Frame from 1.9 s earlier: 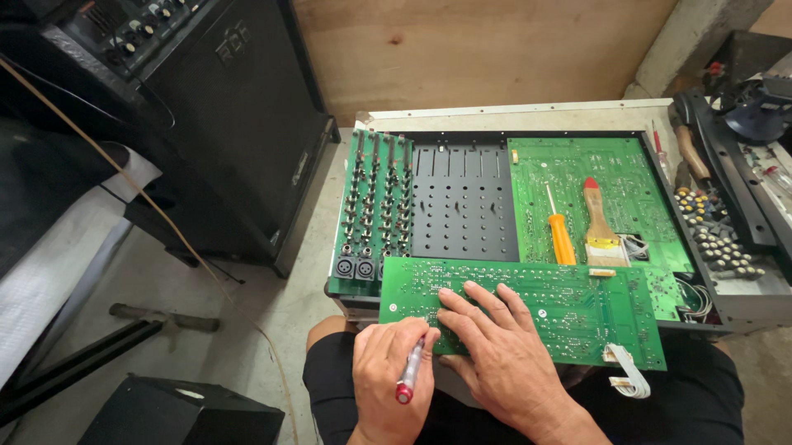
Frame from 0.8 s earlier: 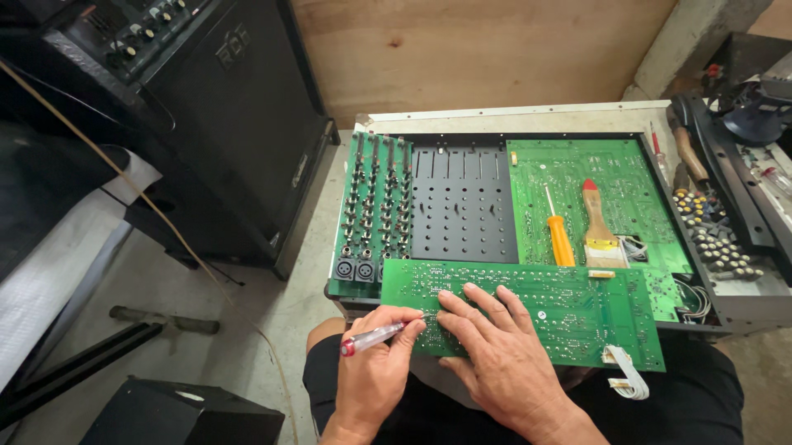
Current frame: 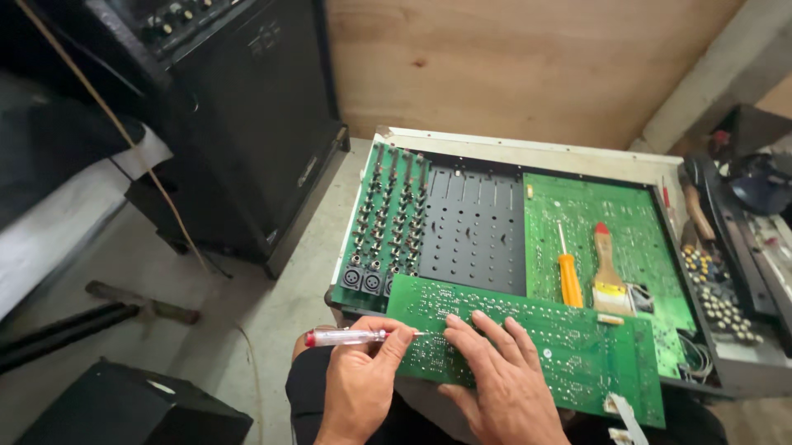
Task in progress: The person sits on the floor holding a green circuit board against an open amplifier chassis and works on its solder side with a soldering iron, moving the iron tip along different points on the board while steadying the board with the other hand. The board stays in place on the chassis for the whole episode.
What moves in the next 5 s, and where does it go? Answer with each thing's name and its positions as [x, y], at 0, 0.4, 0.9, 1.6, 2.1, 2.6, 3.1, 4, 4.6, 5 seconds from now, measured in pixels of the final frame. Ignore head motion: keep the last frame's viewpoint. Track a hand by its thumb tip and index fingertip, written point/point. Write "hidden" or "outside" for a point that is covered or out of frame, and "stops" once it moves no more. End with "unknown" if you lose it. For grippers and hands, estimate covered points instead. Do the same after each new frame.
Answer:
clear pen-like tool with red cap: [359, 336] [362, 344] [375, 356] [377, 364] [382, 364] [381, 363] [389, 364] [363, 362] [362, 367] [375, 384]
left hand: [407, 332]/[405, 336] [413, 336]/[408, 339] [421, 350]/[411, 343] [426, 353]/[416, 345] [428, 357]/[420, 352] [426, 355]/[420, 346] [431, 352]/[422, 344] [411, 348]/[402, 338] [409, 355]/[399, 346] [415, 361]/[404, 350]
right hand: [446, 391]/[452, 331] [451, 393]/[459, 330] [449, 394]/[472, 327] [463, 387]/[478, 325] [461, 385]/[478, 325] [459, 386]/[475, 325] [456, 385]/[473, 325] [458, 385]/[474, 324] [458, 385]/[453, 335] [458, 386]/[454, 335]

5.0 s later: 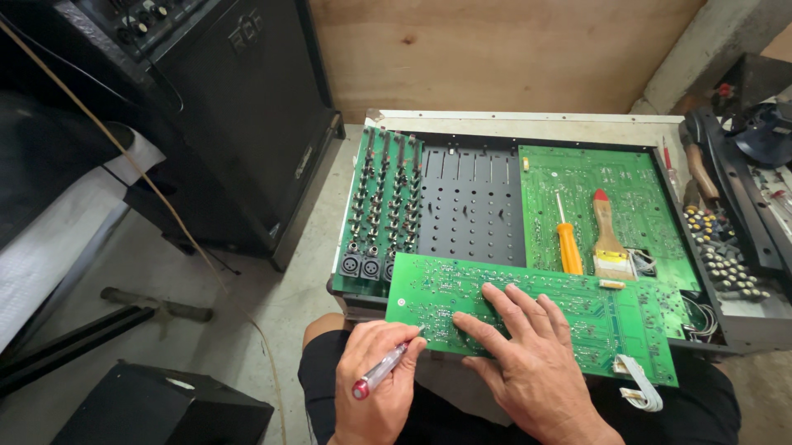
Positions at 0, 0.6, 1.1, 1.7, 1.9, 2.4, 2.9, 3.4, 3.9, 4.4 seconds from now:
clear pen-like tool with red cap: [385, 366] [408, 391] [420, 391] [375, 367] [381, 370] [396, 360] [405, 357] [415, 357] [421, 352] [423, 350]
left hand: [423, 341]/[410, 332] [432, 351]/[422, 341] [434, 352]/[426, 340] [416, 337]/[405, 330] [419, 337]/[406, 329] [427, 332]/[415, 322] [433, 331]/[421, 323] [440, 330]/[428, 324] stops
right hand: [467, 362]/[459, 314] [466, 363]/[459, 315] [469, 362]/[459, 314] [466, 361]/[458, 313] [467, 361]/[459, 314] [469, 361]/[461, 309] [468, 363]/[455, 312] [477, 361]/[459, 312] [482, 359]/[466, 308] [484, 358]/[470, 310]

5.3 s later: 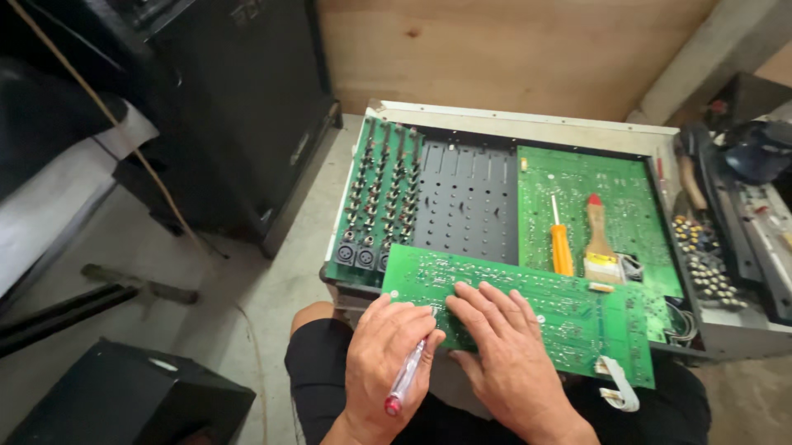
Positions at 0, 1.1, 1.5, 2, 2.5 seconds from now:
clear pen-like tool with red cap: [408, 371] [387, 329] [387, 328] [387, 331] [382, 334]
left hand: [434, 329]/[424, 318] [418, 305]/[408, 293] [418, 304]/[408, 293] [418, 305]/[409, 295] [418, 313]/[406, 303]

